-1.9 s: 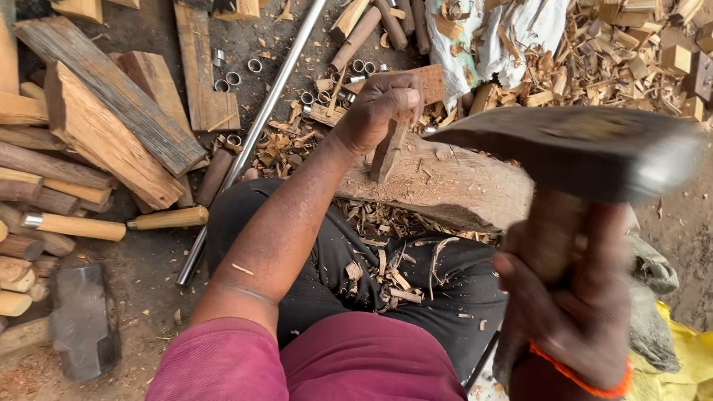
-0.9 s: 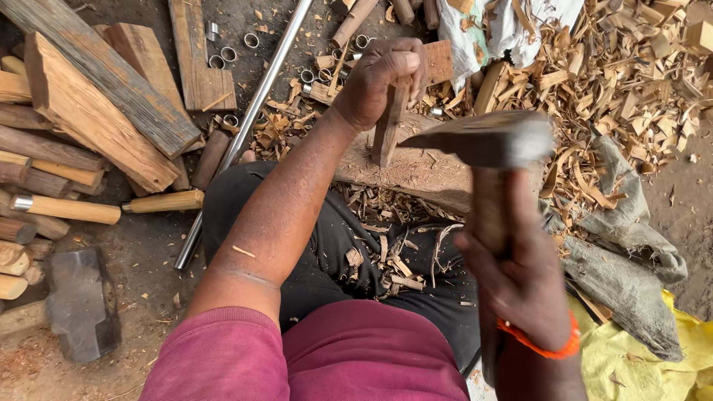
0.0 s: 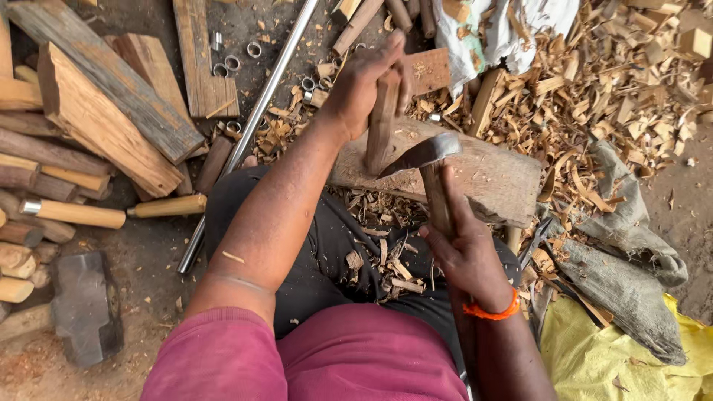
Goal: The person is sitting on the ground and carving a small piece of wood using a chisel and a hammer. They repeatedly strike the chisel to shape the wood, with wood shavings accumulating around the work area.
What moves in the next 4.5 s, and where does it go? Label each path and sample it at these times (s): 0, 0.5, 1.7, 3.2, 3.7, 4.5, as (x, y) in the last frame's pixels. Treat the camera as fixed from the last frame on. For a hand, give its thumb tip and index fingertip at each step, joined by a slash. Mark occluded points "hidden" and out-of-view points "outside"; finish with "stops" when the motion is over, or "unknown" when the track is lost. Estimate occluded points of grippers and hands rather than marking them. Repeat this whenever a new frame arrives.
steel adze with wooden handle: (437, 195) (450, 187) (472, 200) (481, 195) (458, 206) (471, 194)
short brown wooden handle blank: (382, 125) (388, 132) (386, 134) (385, 137) (383, 132) (416, 36)
left hand: (398, 48)/(405, 86) (416, 82)/(411, 106) (415, 75)/(414, 97) (405, 92)/(404, 111) (399, 78)/(398, 99) (405, 92)/(417, 45)
right hand: (427, 233)/(450, 172) (456, 233)/(502, 149) (452, 245)/(491, 173) (441, 239)/(467, 171) (442, 242)/(459, 172) (449, 220)/(491, 169)

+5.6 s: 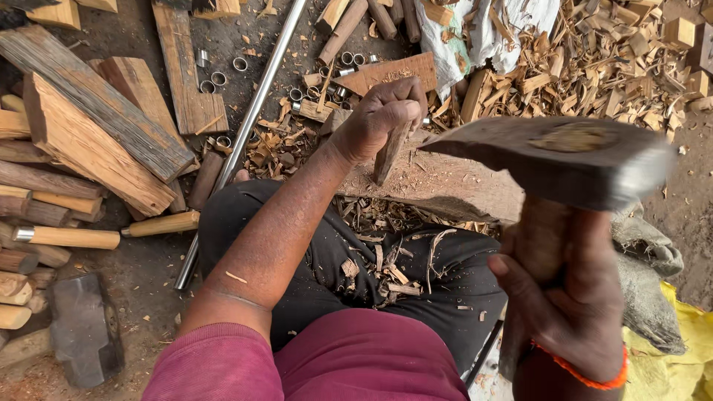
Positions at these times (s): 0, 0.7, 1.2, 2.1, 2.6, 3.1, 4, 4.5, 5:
steel adze with wooden handle: (546, 228) (441, 198) (432, 200) (435, 210) (564, 217) (534, 217) (486, 209) (439, 208) (453, 200)
short brown wooden handle blank: (392, 146) (387, 145) (386, 144) (385, 144) (382, 145) (382, 144) (382, 141) (378, 132) (387, 139)
left hand: (411, 109)/(408, 120) (411, 96)/(408, 109) (409, 91)/(406, 105) (408, 91)/(406, 105) (401, 98)/(402, 113) (401, 94)/(399, 108) (400, 86)/(400, 100) (397, 78)/(402, 91) (399, 87)/(408, 115)
right hand: (503, 269)/(591, 185) (432, 242)/(446, 183) (419, 236)/(429, 163) (425, 247)/(437, 197) (506, 254)/(613, 182) (473, 253)/(515, 185) (458, 253)/(506, 176) (433, 244)/(456, 184) (438, 244)/(462, 174)

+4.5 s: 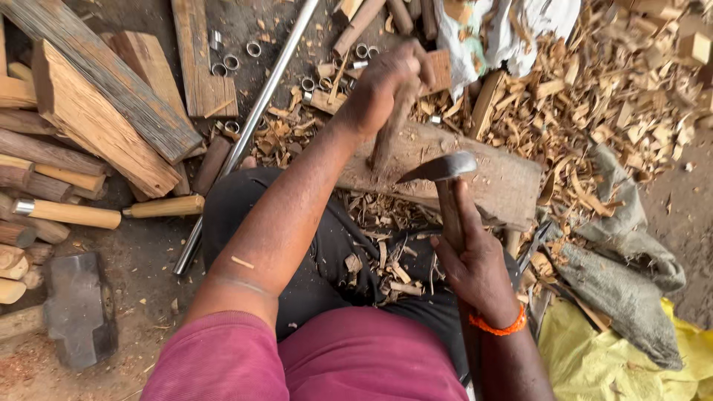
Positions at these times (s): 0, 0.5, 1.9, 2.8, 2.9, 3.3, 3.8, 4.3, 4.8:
steel adze with wooden handle: (449, 207) (467, 199) (425, 207) (435, 200) (477, 199) (436, 200) (455, 196) (459, 195) (449, 203)
left hand: (417, 72)/(419, 86) (418, 80)/(424, 110) (409, 73)/(413, 103) (414, 77)/(419, 103) (415, 80)/(417, 108) (406, 65)/(411, 96) (401, 72)/(407, 94) (403, 77)/(407, 105) (405, 75)/(405, 110)
right hand: (439, 244)/(468, 184) (447, 243)/(479, 172) (419, 242)/(440, 174) (422, 235)/(443, 166) (451, 239)/(484, 164) (421, 240)/(444, 173) (441, 243)/(460, 176) (444, 238)/(474, 167) (435, 246)/(466, 176)

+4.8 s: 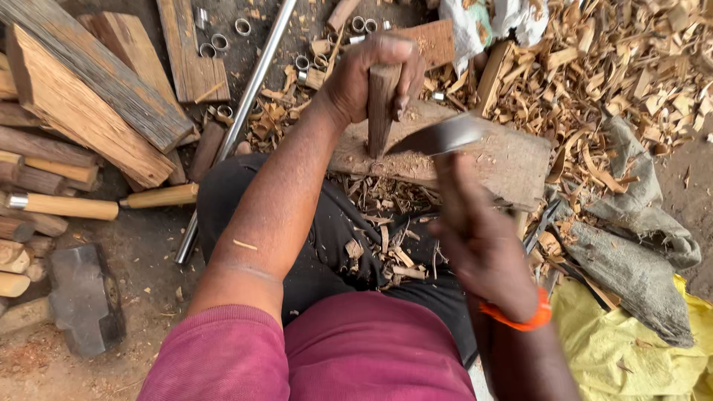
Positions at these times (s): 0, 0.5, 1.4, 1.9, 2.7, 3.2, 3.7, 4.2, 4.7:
steel adze with wooden handle: (451, 185) (447, 184) (440, 189) (543, 173) (459, 164) (464, 161) (464, 159) (441, 169) (432, 176)
short brown wooden handle blank: (380, 109) (384, 97) (398, 105) (400, 113) (395, 108) stops
left hand: (401, 47)/(403, 86) (403, 33)/(413, 69) (421, 48)/(425, 72) (424, 65)/(427, 83) (418, 51)/(420, 76) (416, 52)/(416, 76) (417, 55)/(420, 77) (417, 44)/(419, 73) (415, 45)/(418, 68)
right hand: (437, 230)/(468, 156) (435, 220)/(461, 156) (429, 223)/(461, 164) (495, 234)/(577, 151) (455, 214)/(485, 134) (473, 214)/(530, 131) (454, 207)/(504, 115) (434, 212)/(452, 141) (424, 217)/(441, 147)

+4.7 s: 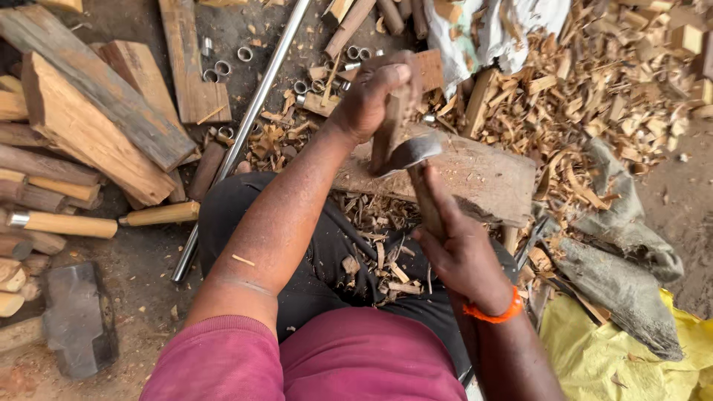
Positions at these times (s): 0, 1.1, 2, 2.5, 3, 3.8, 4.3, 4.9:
steel adze with wooden handle: (424, 195) (489, 188) (440, 184) (435, 189) (431, 196) (581, 208) (555, 206) (436, 192)
left hand: (407, 74)/(410, 94) (410, 84)/(410, 100) (407, 82)/(402, 101) (404, 82)/(406, 98) (407, 83)/(415, 104) (410, 97)/(408, 109) (412, 92)/(406, 109) (405, 81)/(405, 99)
right hand: (418, 234)/(433, 167) (466, 241)/(507, 175) (433, 222)/(458, 149) (426, 229)/(444, 158) (422, 228)/(440, 158) (511, 239)/(629, 139) (505, 239)/(580, 155) (432, 224)/(474, 148)

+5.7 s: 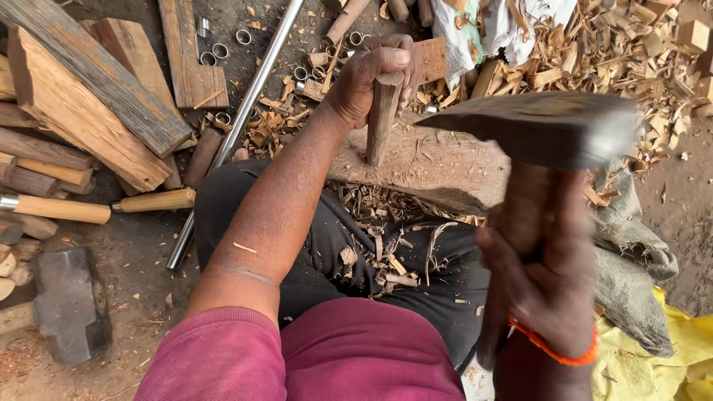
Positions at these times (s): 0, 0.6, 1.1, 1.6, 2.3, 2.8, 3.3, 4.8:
steel adze with wooden handle: (526, 198) (474, 199) (448, 193) (423, 190) (477, 201) (438, 188) (427, 186) (429, 192)
short brown wooden handle blank: (381, 118) (381, 119) (381, 113) (386, 118) (392, 132) (382, 110) (389, 114) (383, 121)
left hand: (404, 61)/(401, 79) (402, 64)/(402, 82) (397, 55)/(399, 69) (407, 59)/(408, 68) (436, 65)/(408, 70) (397, 27)/(409, 61) (412, 60)/(405, 78) (410, 58)/(407, 74)
right hand: (469, 241)/(510, 174) (448, 239)/(475, 168) (431, 231)/(456, 157) (423, 227)/(442, 161) (453, 239)/(498, 165) (432, 229)/(454, 168) (434, 227)/(442, 162) (410, 227)/(431, 154)

